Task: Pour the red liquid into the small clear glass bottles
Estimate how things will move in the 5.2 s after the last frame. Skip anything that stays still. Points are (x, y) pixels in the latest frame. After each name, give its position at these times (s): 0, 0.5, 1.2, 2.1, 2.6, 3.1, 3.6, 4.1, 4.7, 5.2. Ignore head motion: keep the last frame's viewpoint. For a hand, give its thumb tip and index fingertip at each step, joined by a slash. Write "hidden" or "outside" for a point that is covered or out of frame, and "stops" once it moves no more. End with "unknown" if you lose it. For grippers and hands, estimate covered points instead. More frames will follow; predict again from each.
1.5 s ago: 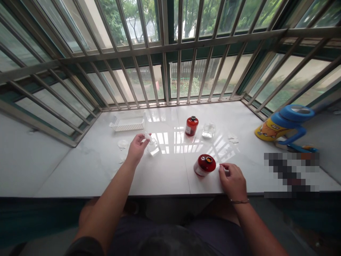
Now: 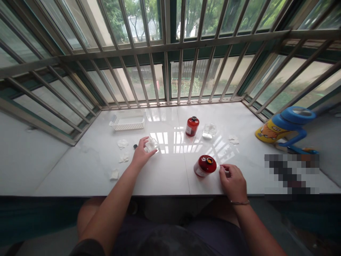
square clear glass bottle: (151, 146) (166, 176) (171, 195) (174, 200) (174, 201) (170, 196) (163, 174) (157, 164) (190, 140) (191, 143)
small clear bottle stopper: (150, 143) (166, 176) (170, 197) (173, 198) (176, 200) (175, 192) (162, 171) (158, 160) (191, 135) (192, 140)
left hand: (157, 150)/(148, 138) (171, 184)/(162, 164) (175, 203)/(169, 179) (175, 209)/(174, 184) (174, 212)/(172, 184) (171, 202)/(168, 183) (170, 178)/(154, 162) (164, 168)/(155, 154) (196, 146)/(188, 135) (164, 147)/(162, 141)
right hand: (221, 167)/(221, 167) (193, 197)/(191, 187) (174, 206)/(183, 180) (177, 200)/(184, 181) (175, 204)/(183, 194) (176, 193)/(187, 200) (182, 184)/(190, 182) (226, 253)/(214, 233) (232, 229)/(226, 215) unknown

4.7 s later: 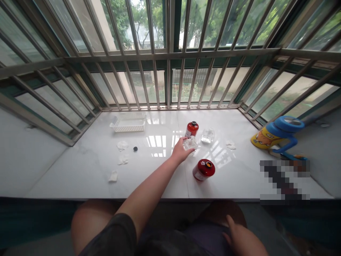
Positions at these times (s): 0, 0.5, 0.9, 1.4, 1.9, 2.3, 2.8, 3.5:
small black bottle cap: (135, 149) (135, 149) (135, 149) (142, 148) (170, 155) (210, 166) stops
left hand: (195, 150)/(188, 139) (164, 151)/(162, 145) (134, 151)/(132, 150) (145, 150)/(145, 148) (188, 195)/(192, 186) (209, 188)/(199, 158) (210, 178)/(207, 160) (210, 178)/(206, 160)

